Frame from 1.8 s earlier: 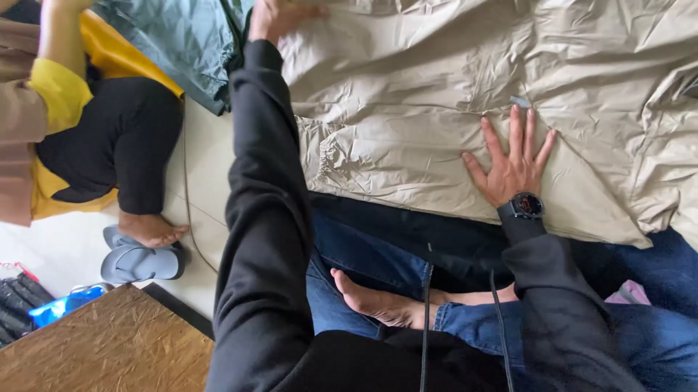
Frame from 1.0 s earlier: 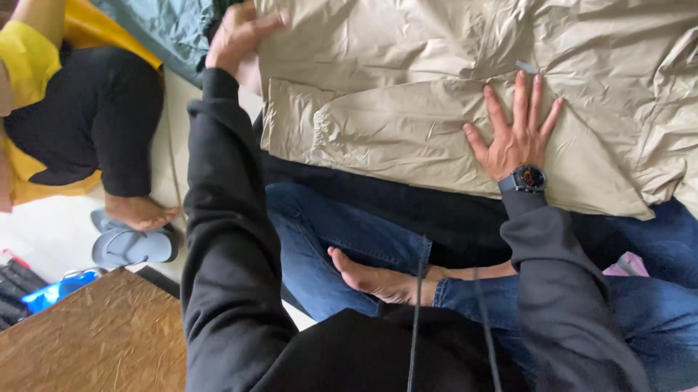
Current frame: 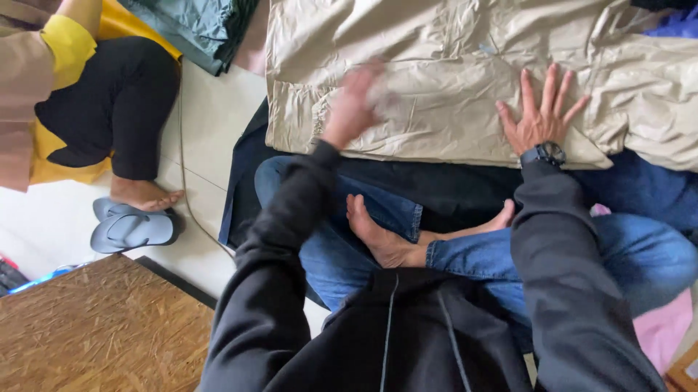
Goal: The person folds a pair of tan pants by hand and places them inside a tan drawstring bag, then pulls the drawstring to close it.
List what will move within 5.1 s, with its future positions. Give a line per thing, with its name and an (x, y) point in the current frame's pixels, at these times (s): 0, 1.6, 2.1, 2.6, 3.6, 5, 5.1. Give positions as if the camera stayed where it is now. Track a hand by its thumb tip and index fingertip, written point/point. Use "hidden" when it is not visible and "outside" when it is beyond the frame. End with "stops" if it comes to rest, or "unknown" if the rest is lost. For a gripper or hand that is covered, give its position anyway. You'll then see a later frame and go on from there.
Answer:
tan jacket-like garment: (458, 60) (458, 60) (462, 64) (466, 69) (496, 103) (485, 95) (483, 95)
left hand: (382, 106)/(386, 69) (443, 100)/(438, 58) (438, 97)/(437, 58) (438, 101)/(431, 60) (370, 106)/(374, 102) outside (314, 4)/outside
right hand: (499, 104)/(525, 70) outside unknown

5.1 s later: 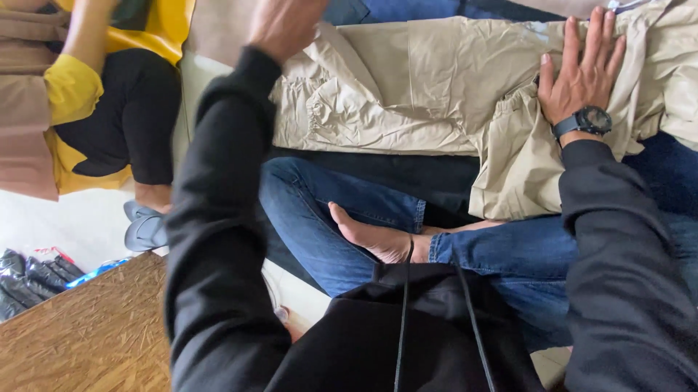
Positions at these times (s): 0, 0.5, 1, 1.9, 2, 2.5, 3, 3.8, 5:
tan jacket-like garment: (485, 87) (489, 98) (474, 104) (473, 104) (473, 102) (460, 105) (462, 105) (464, 103) (477, 95)
left hand: (296, 15)/(305, 6) (279, 134)/(284, 116) (267, 67)/(262, 85) (268, 86)/(273, 81) (276, 88)/(282, 80) (275, 81)/(262, 61) (269, 77)/(275, 73) (259, 75)/(270, 73) (269, 69)/(257, 60)
right hand: (545, 57)/(572, 17) (545, 68)/(572, 25) (424, 159)/(424, 118) (386, 159)/(374, 128) (363, 159)/(348, 122) (379, 66)/(362, 55) (384, 83)/(362, 68) (377, 113)/(357, 97) (452, 135)/(437, 115)

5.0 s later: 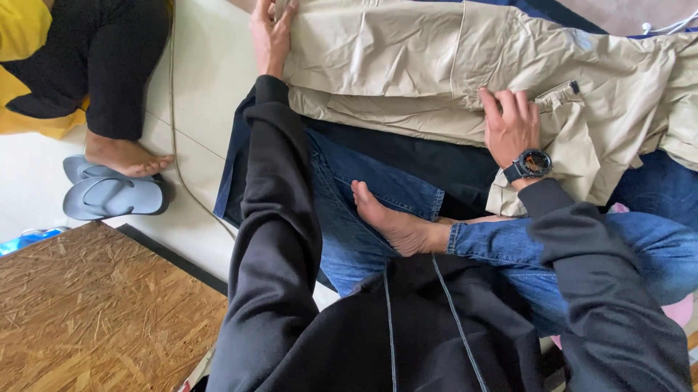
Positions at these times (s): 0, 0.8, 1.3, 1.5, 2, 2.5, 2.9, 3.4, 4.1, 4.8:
tan jacket-like garment: (513, 76) (506, 80) (500, 81) (500, 81) (500, 81) (500, 81) (500, 81) (500, 81) (518, 73) (555, 113)
left hand: (293, 7)/outside (281, 40)/(268, 56) (328, 27)/outside (362, 29)/outside (411, 51)/(409, 6) (454, 89)/(451, 25) (418, 70)/(393, 4) (345, 31)/outside (484, 101)/(499, 64) (462, 178)/(467, 148)
right hand: (491, 113)/(482, 89) (413, 158)/(422, 105) (412, 162)/(424, 104) (410, 162)/(426, 104) (454, 63)/(469, 23) (501, 56)/(512, 16) (550, 76)/(591, 27) (550, 84)/(591, 32) (564, 131)/(584, 123) (571, 183)/(571, 181)

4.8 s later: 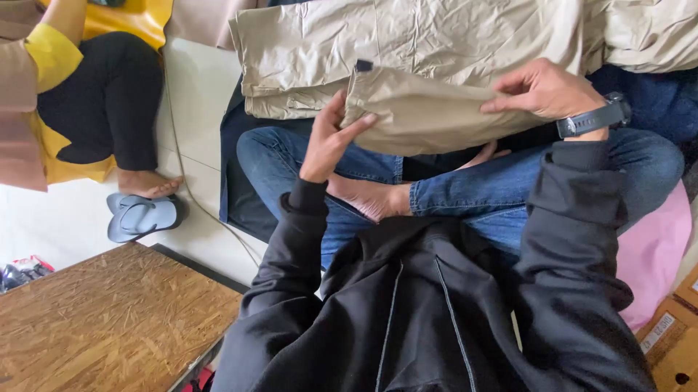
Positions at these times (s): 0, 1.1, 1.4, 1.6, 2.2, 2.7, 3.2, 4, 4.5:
tan jacket-like garment: (458, 54) (473, 51) (472, 50) (468, 56) (447, 52) (445, 56) (443, 57) (456, 55) (447, 61)
left hand: (371, 123)/(368, 97) (392, 283)/(411, 264) (479, 120)/(493, 92) (514, 45)/(530, 3) (503, 49)/(519, 5) (501, 50)/(524, 6) (510, 46)/(520, 6) outside (529, 24)/outside
right hand: (488, 109)/(491, 109) (599, 0)/outside outside/(579, 2) outside/(572, 5) (517, 16)/(534, 11) (549, 35)/(556, 37) (545, 12)/(552, 12) outside/(548, 9) (533, 34)/(554, 40)

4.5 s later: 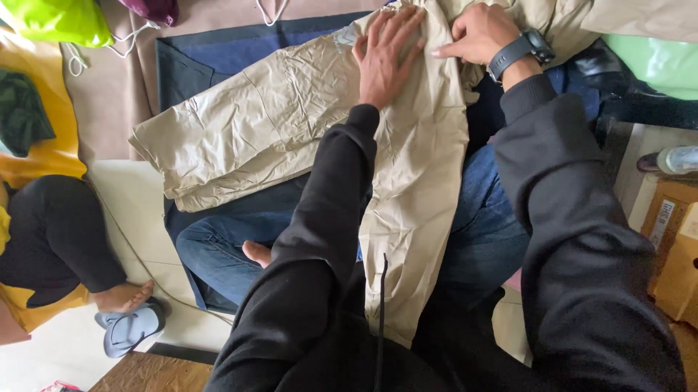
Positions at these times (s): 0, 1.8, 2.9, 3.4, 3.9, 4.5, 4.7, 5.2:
tan jacket-like garment: (365, 98) (369, 99) (376, 81) (365, 85) (352, 89) (340, 95) (340, 93) (334, 94)
left hand: (426, 45)/(422, 13) (410, 363)/(415, 343) (179, 172)/(163, 162) (320, 183)/(322, 166) (355, 151)/(361, 153) (352, 153)/(357, 159) (349, 159)/(358, 168) (251, 178)/(255, 179)
right hand: (435, 51)/(458, 49) (481, 7)/outside outside unknown

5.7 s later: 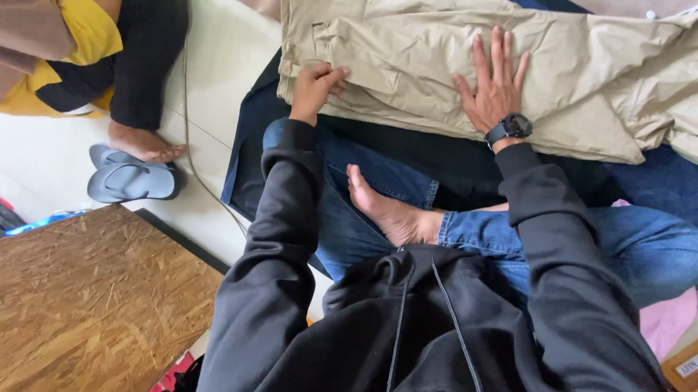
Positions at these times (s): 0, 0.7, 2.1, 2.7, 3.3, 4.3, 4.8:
tan jacket-like garment: (502, 78) (503, 78) (507, 77) (512, 81) (516, 77) (528, 85) (525, 83)
left hand: (342, 74)/(339, 80) (326, 66)/(319, 55) (352, 48)/(351, 18) (385, 78)/(380, 22) (390, 26)/(380, 20) (524, 124)/(565, 72) (510, 141)/(566, 81)
right hand: (453, 76)/(476, 37) (446, 82)/(477, 37) (440, 94)/(483, 38) (443, 108)/(467, 44) (425, 115)/(450, 55) (676, 10)/(660, 25) (690, 1)/outside

